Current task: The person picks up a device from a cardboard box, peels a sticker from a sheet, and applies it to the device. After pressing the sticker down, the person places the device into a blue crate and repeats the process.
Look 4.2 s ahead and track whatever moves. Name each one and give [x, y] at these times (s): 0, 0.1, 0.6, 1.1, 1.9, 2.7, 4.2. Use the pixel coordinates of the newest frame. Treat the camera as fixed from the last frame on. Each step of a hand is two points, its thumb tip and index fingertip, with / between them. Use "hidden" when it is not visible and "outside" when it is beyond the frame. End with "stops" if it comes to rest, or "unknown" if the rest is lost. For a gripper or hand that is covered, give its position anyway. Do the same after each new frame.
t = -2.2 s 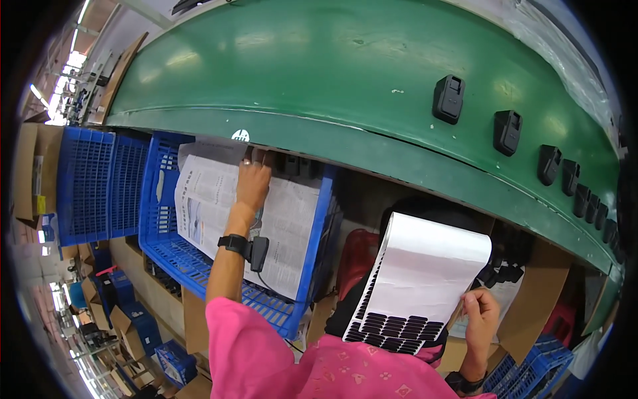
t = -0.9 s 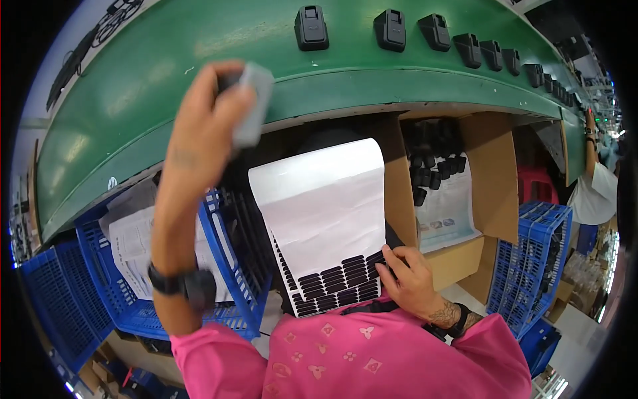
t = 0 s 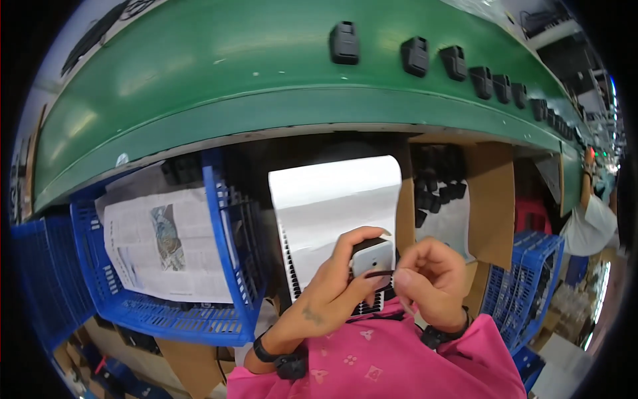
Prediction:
black device with grey base: [372, 262] [371, 268] [375, 271] [372, 269] [354, 256] [326, 240] [326, 233]
black strip sticker: [379, 273] [378, 268] [377, 264] [376, 261] [357, 244] [338, 266] [342, 257]
left hand: [380, 276]/[381, 235] [381, 277]/[381, 238] [383, 275]/[381, 240] [380, 277]/[379, 236] [368, 258]/[363, 227] [336, 240]/[337, 213] [336, 233]/[338, 213]
right hand: [403, 273]/[408, 273] [400, 267]/[403, 265] [399, 261]/[401, 258] [398, 257]/[400, 254] [390, 231]/[396, 230] [380, 266]/[380, 246] [391, 250]/[399, 243]

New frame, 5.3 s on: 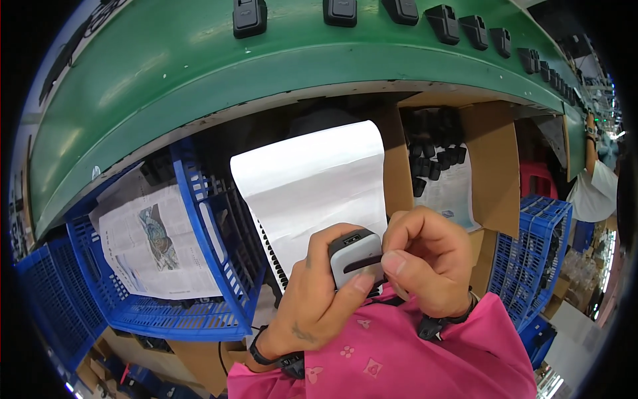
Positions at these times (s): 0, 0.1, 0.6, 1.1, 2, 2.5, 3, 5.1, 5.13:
black device with grey base: [356, 259] [358, 260] [358, 257] [355, 256] [343, 251] [330, 245] [230, 221] [138, 179] [138, 179]
black strip sticker: [363, 263] [363, 264] [360, 256] [355, 255] [340, 240] [324, 227] hidden hidden hidden
white sheet of black stickers: [314, 204] [314, 204] [314, 204] [314, 204] [314, 204] [314, 204] [312, 218] [327, 212] [328, 212]
left hand: [371, 276]/[353, 228] [372, 276]/[352, 228] [372, 271]/[354, 226] [371, 270]/[350, 227] [353, 261]/[338, 223] [331, 249]/[332, 216] [228, 236]/[219, 197] [190, 91]/[167, 82] [207, 66]/[176, 56]
right hand: [393, 259]/[391, 251] [393, 258]/[392, 251] [387, 251]/[389, 247] [383, 251]/[384, 245] [378, 230]/[385, 226] [359, 216]/[342, 216] [351, 200]/[343, 205] [381, 204]/[383, 200] [379, 211]/[380, 202]

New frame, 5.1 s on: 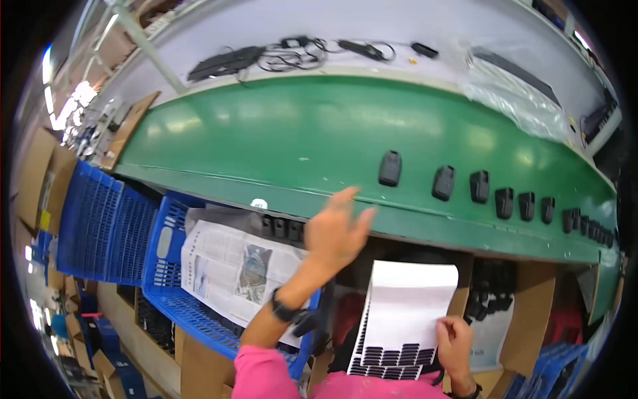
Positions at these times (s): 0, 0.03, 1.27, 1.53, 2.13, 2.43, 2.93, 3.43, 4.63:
black device with grey base: [390, 169] [390, 169] [404, 332] [405, 327] [421, 349] [421, 349] [421, 349] [419, 347] [402, 319]
black strip sticker: hidden hidden hidden hidden [431, 342] [431, 340] [430, 340] [429, 338] [397, 335]
left hand: [370, 210]/[355, 192] [385, 200]/[367, 178] [419, 329]/[418, 309] [417, 326]/[417, 307] [432, 354]/[433, 328] [433, 353]/[432, 328] [432, 353]/[431, 328] [430, 352]/[429, 328] [389, 317]/[407, 297]
right hand: [441, 325]/[443, 323] [438, 329]/[441, 324] [412, 362]/[418, 358] [420, 371]/[427, 370] [446, 343]/[450, 341] [445, 343]/[448, 339] [445, 341]/[448, 340] [442, 339]/[446, 337] [389, 369]/[394, 350]

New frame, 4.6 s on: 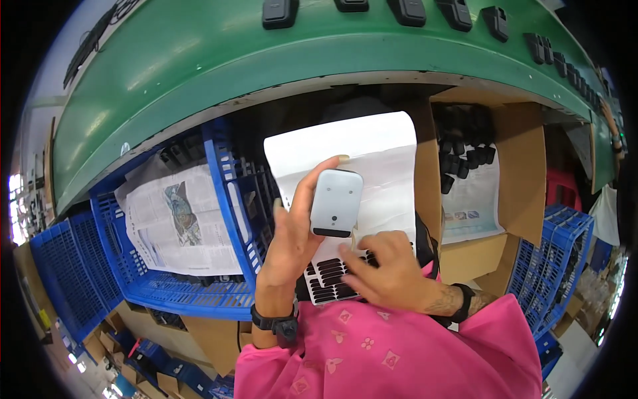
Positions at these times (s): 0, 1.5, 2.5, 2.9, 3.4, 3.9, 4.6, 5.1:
black device with grey base: [336, 202] [364, 251] [384, 242] [384, 243] [383, 243] [381, 241] [374, 232] [360, 222]
black strip sticker: hidden [402, 209] [398, 238] [389, 242] [386, 240] [384, 238] [371, 215] [357, 208]
white sheet of black stickers: [347, 201] [339, 190] stops
left hand: [292, 212]/[334, 166] [377, 269]/[387, 213] [394, 256]/[388, 209] [395, 256]/[389, 209] [394, 254]/[387, 212] [393, 252]/[384, 209] [380, 233]/[383, 200] [363, 223]/[365, 192]
right hand: [356, 275]/[350, 249] [427, 213]/[428, 202] [423, 243]/[425, 234] [416, 244]/[416, 240] [414, 242]/[413, 238] [405, 237]/[410, 233] [422, 196]/[420, 199] [381, 191]/[386, 203]

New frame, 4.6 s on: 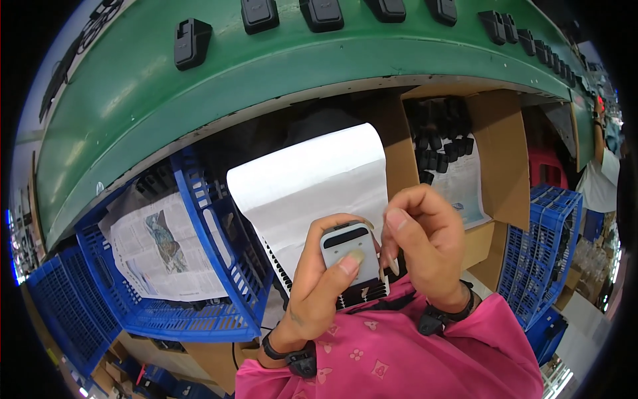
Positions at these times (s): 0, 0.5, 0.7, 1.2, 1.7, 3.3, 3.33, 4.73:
black device with grey base: [350, 254] [332, 243] [327, 237] [265, 229] [129, 208] [138, 198] stops
black strip sticker: [345, 237] [329, 231] [324, 223] [265, 210] hidden hidden hidden hidden
white sheet of black stickers: [314, 207] [314, 207] [314, 207] [331, 216] [337, 212] stops
newspaper sheet: [166, 246] [166, 246] [166, 246] [166, 246] [166, 246] [176, 246] [176, 245] [185, 240]
left hand: [355, 258]/[356, 218] [337, 248]/[337, 212] [330, 239]/[332, 203] [254, 235]/[260, 195] [143, 216]/[130, 206] [152, 193]/[133, 199] [156, 196]/[136, 201] [173, 295]/[168, 302]
right hand: [396, 214]/[394, 216] [351, 213]/[359, 223] [354, 213]/[349, 214] [342, 193]/[341, 196] [371, 174]/[370, 179] [365, 182]/[366, 184] stops

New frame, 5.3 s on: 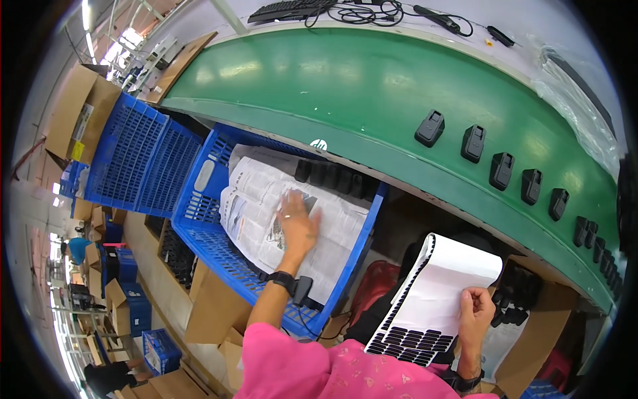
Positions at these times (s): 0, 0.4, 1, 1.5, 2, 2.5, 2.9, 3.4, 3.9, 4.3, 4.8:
black device with grey base: [430, 129] [430, 129] [430, 181] [441, 300] [450, 312] [448, 324] [448, 327] [449, 327] [448, 327] [443, 317] [439, 323]
black strip sticker: hidden hidden hidden hidden hidden [453, 322] [454, 324] [454, 324] [453, 322] [442, 310] [419, 320]
white sheet of black stickers: [437, 299] [433, 302] [426, 291] [422, 294] [441, 287] stops
left hand: [313, 214]/[289, 198] [345, 183]/[318, 160] [424, 175]/[422, 146] [445, 300]/[447, 277] [452, 318]/[455, 295] [450, 334]/[455, 308] [451, 336]/[454, 311] [452, 336]/[454, 313] [448, 337]/[452, 313] [446, 323]/[446, 301] [431, 327]/[438, 300]
right hand: [468, 293]/[467, 295] [467, 299]/[467, 299] [445, 344]/[458, 330] [442, 350]/[450, 346] [457, 354]/[462, 352] [468, 326]/[468, 327] [469, 327]/[469, 329] [468, 328]/[469, 329] [465, 327]/[467, 326] [475, 313]/[475, 318] [448, 331]/[450, 324]

